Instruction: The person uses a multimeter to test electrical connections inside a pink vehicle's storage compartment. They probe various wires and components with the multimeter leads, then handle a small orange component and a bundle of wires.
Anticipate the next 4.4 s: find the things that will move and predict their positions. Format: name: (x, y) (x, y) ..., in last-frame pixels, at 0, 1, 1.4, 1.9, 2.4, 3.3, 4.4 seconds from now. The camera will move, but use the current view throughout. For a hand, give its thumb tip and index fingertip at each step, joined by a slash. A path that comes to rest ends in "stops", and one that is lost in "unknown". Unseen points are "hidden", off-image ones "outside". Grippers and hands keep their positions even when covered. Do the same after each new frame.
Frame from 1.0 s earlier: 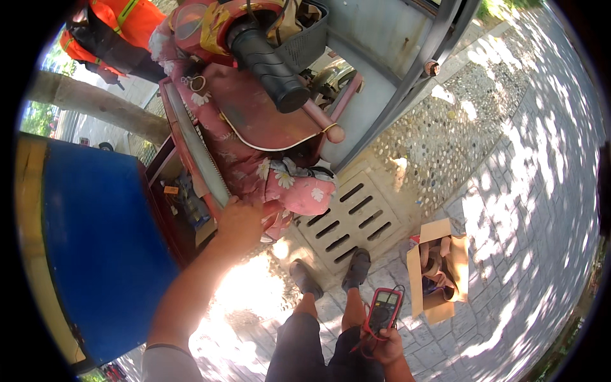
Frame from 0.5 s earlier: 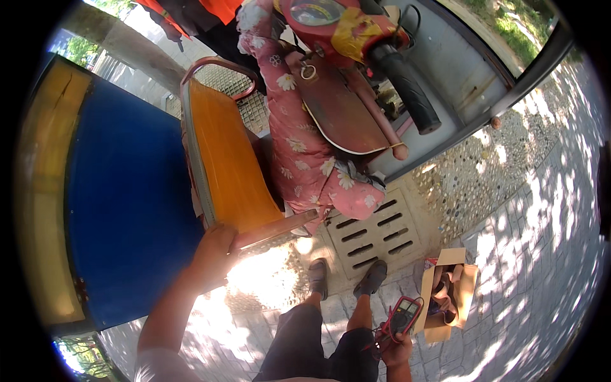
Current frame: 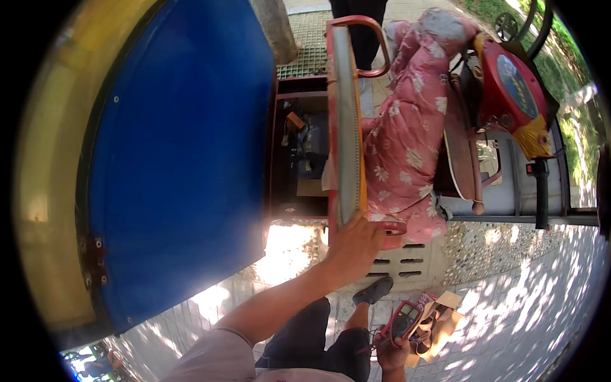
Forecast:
red multimeter with test leads: (401, 323) (488, 186) (450, 158) (439, 150) (446, 156) (452, 169) (383, 150)
hinged orange seat with red frame: (347, 132) (389, 143) (361, 115) stops
small orange wired component: (296, 120) (296, 120) (296, 120) (295, 121) (299, 115) (286, 110) (290, 110)
left hand: (369, 247)/(376, 233) (434, 278)/(437, 265) (301, 142)/(292, 136) (316, 138)/(295, 129) (331, 142)/(310, 128) (318, 146)/(297, 136) (364, 290)/(362, 264)
right hand: (400, 338)/(392, 326) (494, 216)/(487, 194) (463, 166)/(444, 169) (447, 158)/(433, 166) (455, 164)/(441, 169) (462, 179)/(447, 177) (389, 163)/(382, 168)

